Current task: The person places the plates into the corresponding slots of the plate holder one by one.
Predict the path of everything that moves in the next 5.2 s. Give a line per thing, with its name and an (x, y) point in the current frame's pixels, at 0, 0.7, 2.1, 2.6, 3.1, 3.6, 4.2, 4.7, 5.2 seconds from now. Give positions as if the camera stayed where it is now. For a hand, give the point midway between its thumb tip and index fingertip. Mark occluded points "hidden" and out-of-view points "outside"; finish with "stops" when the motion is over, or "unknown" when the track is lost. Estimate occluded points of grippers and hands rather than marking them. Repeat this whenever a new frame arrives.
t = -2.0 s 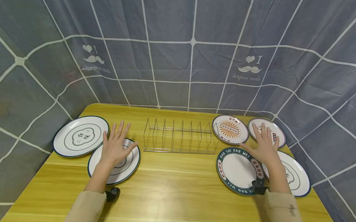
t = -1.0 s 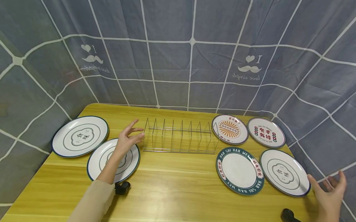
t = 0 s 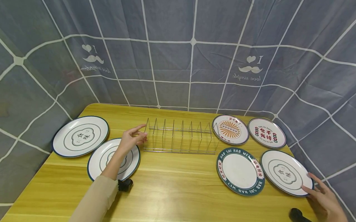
white plate with blue rim and flower outline: (288, 172) (292, 170) (186, 114) (167, 116) (160, 124) (159, 127) stops

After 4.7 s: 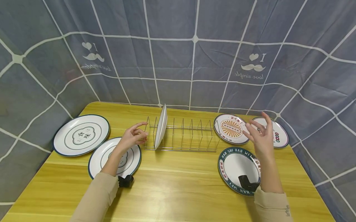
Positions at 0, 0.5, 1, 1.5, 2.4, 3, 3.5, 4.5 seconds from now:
plate with teal lettered border: (241, 171) (241, 171) (241, 171) (242, 171) (259, 146) (231, 114) (194, 113) (170, 123)
right hand: (253, 119) (280, 146) (259, 160) (255, 167) (280, 150) (249, 117) (204, 112) (163, 126)

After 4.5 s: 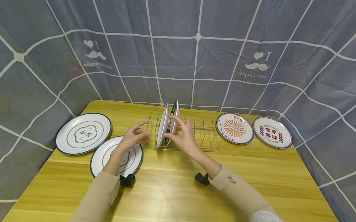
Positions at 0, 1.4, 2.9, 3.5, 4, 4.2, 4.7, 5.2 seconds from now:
white plate with red characters: (273, 133) (273, 133) (273, 132) (274, 134) (277, 121) (270, 112) (231, 106) (202, 111)
right hand: (165, 126) (272, 119) (281, 145) (284, 142) (288, 131) (282, 122) (247, 111) (212, 114)

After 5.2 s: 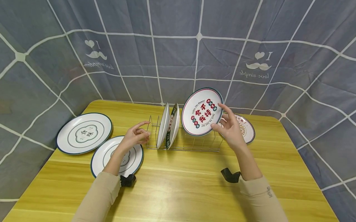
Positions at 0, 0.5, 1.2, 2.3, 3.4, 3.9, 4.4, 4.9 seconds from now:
white plate with red characters: (202, 112) (191, 115) (184, 123) stops
plate with orange sunburst: (243, 129) (243, 129) (243, 129) (243, 129) (236, 128) (235, 127) (237, 125) (244, 108)
right hand: (213, 114) (193, 117) (181, 125) (241, 107) (248, 132) (248, 132) (251, 128) (257, 115)

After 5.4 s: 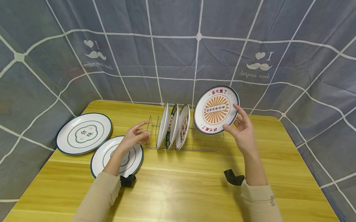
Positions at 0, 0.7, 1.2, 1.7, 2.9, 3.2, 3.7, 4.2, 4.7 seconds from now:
plate with orange sunburst: (216, 110) (197, 119) (193, 125) stops
white plate with blue rim and flower outline: (117, 159) (117, 159) (117, 159) (117, 159) (117, 159) (117, 159) (117, 160) (120, 156) (131, 135)
left hand: (147, 127) (147, 127) (148, 127) (148, 126) (124, 129) (105, 143) (92, 156) (100, 157) (109, 141)
right hand: (226, 115) (196, 125) (190, 131) (189, 134) (178, 145) (152, 157) (139, 155) (132, 158) (146, 139)

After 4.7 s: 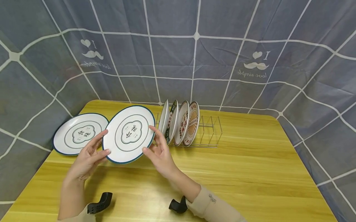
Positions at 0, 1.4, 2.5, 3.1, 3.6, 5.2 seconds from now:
white plate with blue rim and flower outline: (129, 134) (224, 112) (202, 123) stops
left hand: (107, 140) (148, 127) (148, 126) (148, 126) (131, 124) unknown
right hand: (144, 138) (234, 118) (200, 129) (201, 131) (199, 129) (121, 132)

